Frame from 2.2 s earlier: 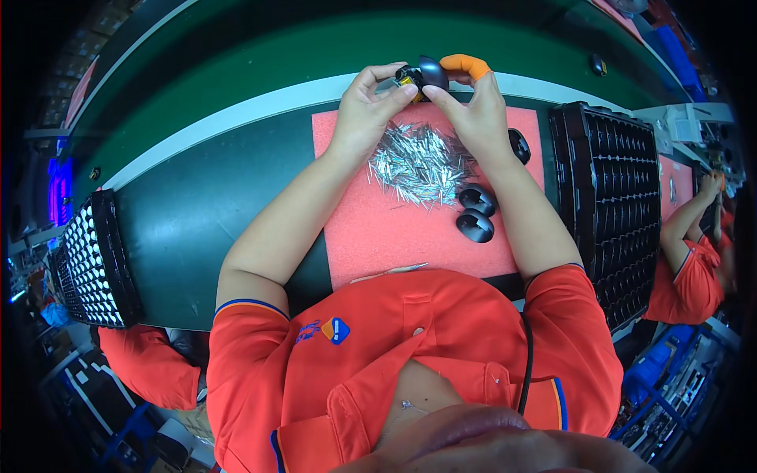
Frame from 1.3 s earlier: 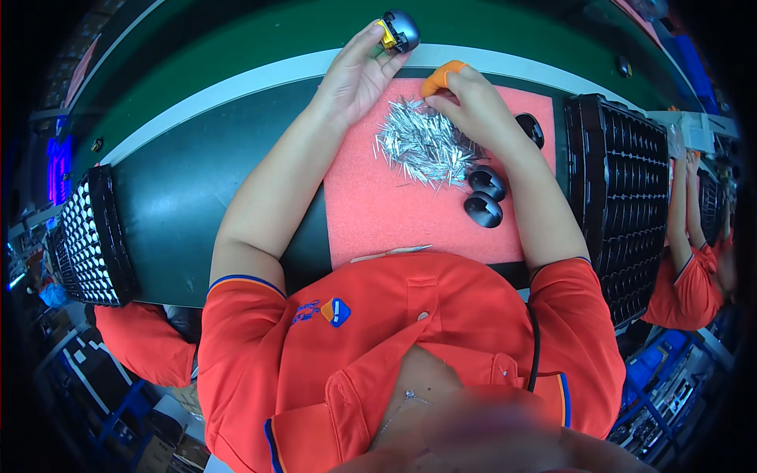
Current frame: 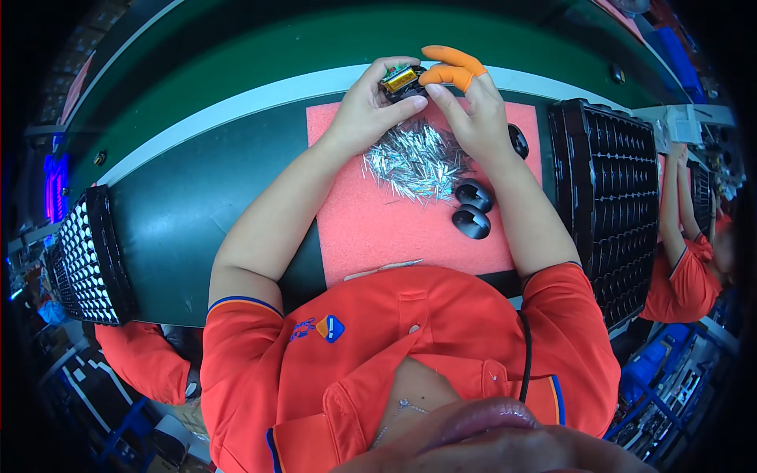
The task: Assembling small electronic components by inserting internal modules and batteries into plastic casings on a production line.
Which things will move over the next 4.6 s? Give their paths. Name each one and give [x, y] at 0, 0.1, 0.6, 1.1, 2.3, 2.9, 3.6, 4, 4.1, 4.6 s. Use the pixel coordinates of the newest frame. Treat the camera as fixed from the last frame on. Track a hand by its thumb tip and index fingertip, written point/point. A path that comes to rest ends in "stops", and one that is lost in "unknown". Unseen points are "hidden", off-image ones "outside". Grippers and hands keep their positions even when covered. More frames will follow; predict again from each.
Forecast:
black module with yellow battery: [400, 82] [400, 82] [395, 78] [386, 77] [304, 35] stops
glossy dark oval casing: [409, 91] [410, 91] [406, 86] [399, 84] [322, 30] hidden hidden hidden hidden hidden
black module with yellow battery: [101, 157] [101, 157] [101, 157] [101, 157] [101, 157] [101, 157] [101, 157] [101, 157] [101, 157] [84, 164]
glossy dark oval casing: [517, 142] [517, 142] [517, 142] [517, 142] [517, 142] [494, 148] [457, 66] [443, 66] [445, 67] [447, 75]
left hand: [425, 102]/[416, 62] [425, 103]/[416, 62] [421, 97]/[413, 60] [412, 92]/[402, 58] [288, 21]/[263, 10] [357, 40]/[343, 20] [161, 80]/[150, 63] [134, 140]/[129, 125] [134, 133]/[127, 113] [186, 67]/[176, 61]
right hand: [431, 89]/[431, 77] [431, 90]/[429, 77] [430, 87]/[422, 66] [421, 92]/[414, 66] [545, 113]/[543, 97] [518, 132]/[523, 121] [485, 50]/[469, 47] [476, 52]/[463, 48] [476, 52]/[464, 47] [470, 50]/[454, 48]

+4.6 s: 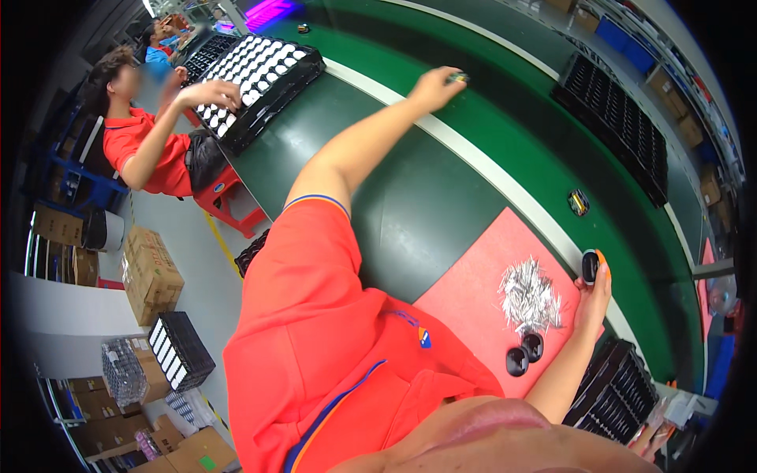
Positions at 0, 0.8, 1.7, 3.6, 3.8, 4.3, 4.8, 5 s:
black module with yellow battery: [457, 79] [590, 252] [587, 252] [568, 204] [571, 207] [579, 216] [575, 244] [575, 245]
glossy dark oval casing: [590, 267] [596, 255] [586, 254] [564, 202] [566, 206] [578, 219] [571, 252] [568, 253]
left hand: [461, 87]/[459, 75] [571, 241]/[575, 232] [571, 245]/[575, 234] [551, 178]/[564, 193] [559, 184]/[566, 198] [572, 217]/[578, 204] [563, 263]/[577, 236] [563, 264]/[577, 240]
right hand: [605, 263]/[597, 253] [591, 262]/[601, 249] [577, 259]/[591, 252] [554, 277]/[562, 275] [560, 280]/[568, 277] [559, 275]/[566, 273] [592, 263]/[596, 253] [580, 260]/[586, 252]

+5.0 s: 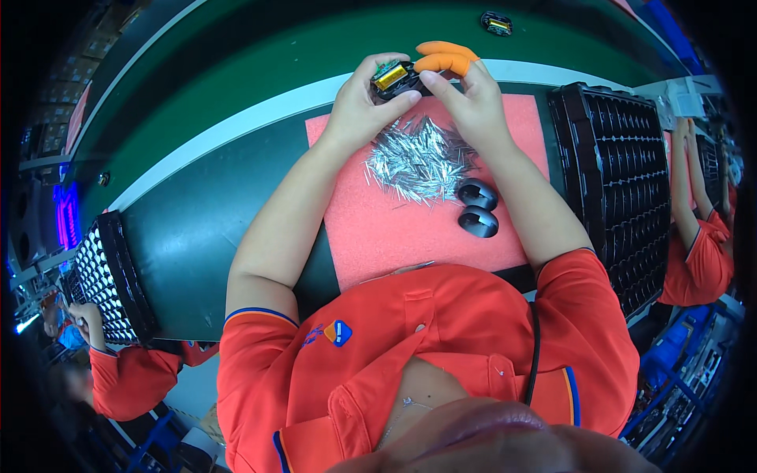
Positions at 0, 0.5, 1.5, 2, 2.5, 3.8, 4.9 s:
black module with yellow battery: [392, 78] [392, 77] [385, 74] [378, 74] [303, 50] [320, 37] [320, 37]
glossy dark oval casing: [403, 88] [403, 87] [397, 83] [390, 82] [314, 49] [326, 45] [326, 45]
glossy dark oval casing: [475, 195] [475, 195] [475, 195] [475, 195] [475, 195] [452, 129] [446, 54]
left hand: [417, 97]/[405, 60] [420, 97]/[407, 58] [416, 90]/[401, 53] [407, 86]/[391, 54] [332, 53]/[295, 39] [431, 123]/[446, 109] [380, 63]/[387, 52]
right hand: [426, 77]/[425, 62] [426, 79]/[421, 60] [424, 84]/[413, 60] [413, 87]/[402, 62] [445, 62]/[438, 43] [428, 71]/[414, 67] [470, 44]/[451, 52]

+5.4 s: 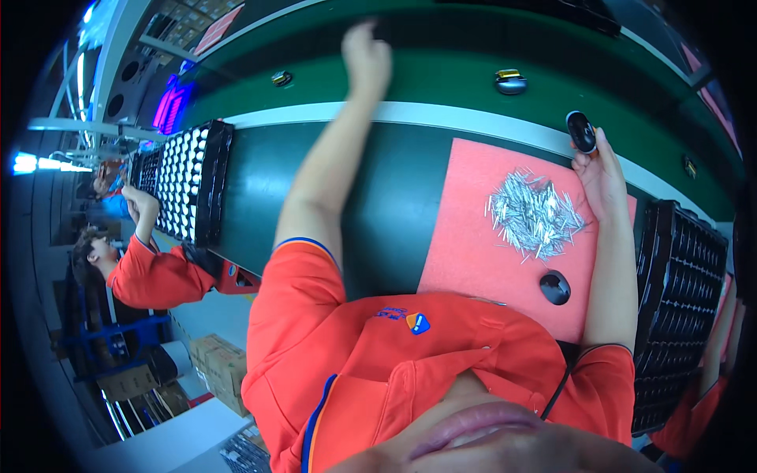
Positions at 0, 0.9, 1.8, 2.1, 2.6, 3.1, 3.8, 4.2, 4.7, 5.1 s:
black module with yellow battery: [282, 79] [522, 111] [553, 137] [555, 135] [554, 136] [550, 135] [526, 111] [521, 105] [554, 137] [554, 143]
glossy dark oval casing: [581, 131] [569, 131] [564, 130] [566, 130] [565, 130] [562, 132] [530, 112] [526, 109] [555, 140] [553, 148]
left hand: [380, 42]/[378, 22] [498, 89]/[514, 88] [545, 132]/[543, 118] [544, 130]/[543, 117] [545, 131]/[543, 119] [542, 130]/[543, 116] [499, 98]/[508, 96] [499, 94]/[515, 99] [542, 137]/[542, 116] [544, 153]/[545, 126]
right hand: [602, 132]/[585, 129] [583, 133]/[571, 125] [562, 146]/[575, 128] [564, 147]/[578, 129] [563, 147]/[576, 129] [558, 148]/[574, 134] [523, 173]/[519, 157] [533, 172]/[534, 161] [571, 139]/[571, 126] [564, 149]/[564, 139]

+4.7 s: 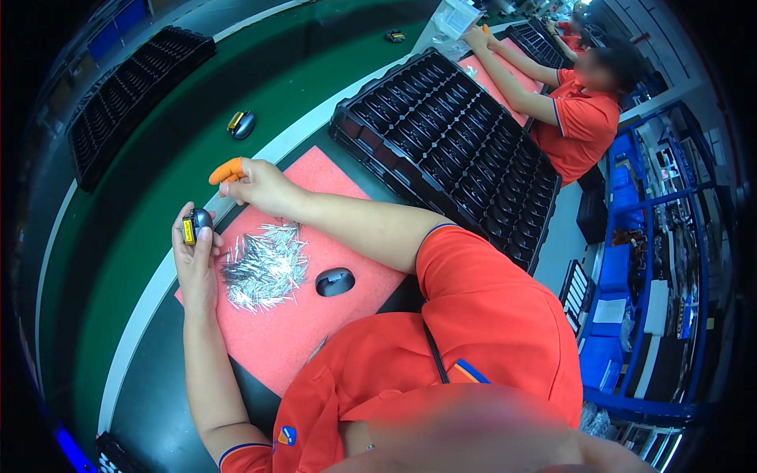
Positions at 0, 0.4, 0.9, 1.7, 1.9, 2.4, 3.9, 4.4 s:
black module with yellow battery: [189, 229] [197, 230] [222, 205] [219, 206] [218, 206] [218, 207] [127, 242] [154, 182]
glossy dark oval casing: [201, 221] [210, 224] [236, 201] [233, 205] [233, 205] [232, 205] [135, 239] [144, 218]
left hand: [201, 223]/[192, 204] [217, 227]/[202, 207] [230, 221]/[212, 201] [225, 223]/[207, 200] [224, 223]/[207, 200] [225, 223]/[208, 201] [135, 241]/[114, 240] [105, 302]/[100, 261]
right hand: [221, 191]/[215, 179] [218, 210]/[213, 202] [226, 200]/[219, 194] [221, 209]/[209, 199] [222, 209]/[211, 202] [223, 209]/[211, 202] [233, 163]/[222, 161] [230, 175]/[219, 172]

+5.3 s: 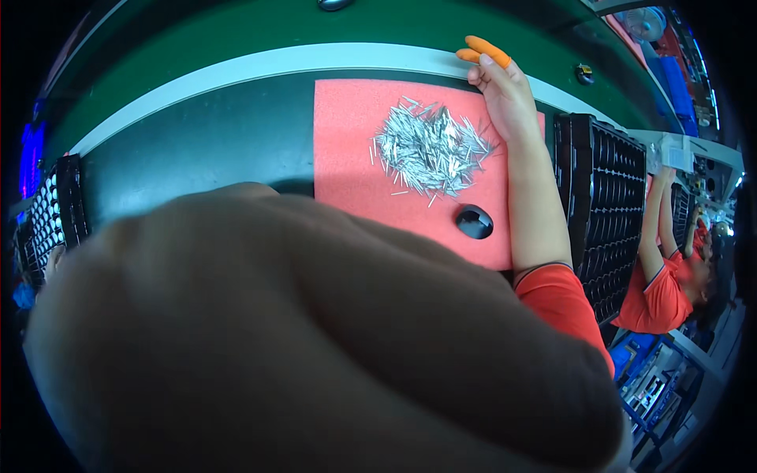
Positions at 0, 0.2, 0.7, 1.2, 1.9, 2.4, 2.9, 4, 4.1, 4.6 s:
left hand: [434, 225]/[472, 196] [432, 241]/[481, 213] [439, 317]/[520, 295] [335, 419]/[365, 422] [476, 201]/[539, 179] [517, 217]/[561, 208] [549, 309]/[575, 320] [514, 296]/[570, 294] [515, 292]/[578, 296] [440, 36]/[507, 18]
right hand: [486, 57]/[471, 43] [485, 62]/[469, 47] [484, 57]/[469, 43] [470, 59]/[458, 43] [461, 54]/[447, 41] [471, 44]/[455, 32] [461, 42]/[449, 31] [474, 37]/[459, 31] [473, 38]/[458, 32] [478, 42]/[462, 30]

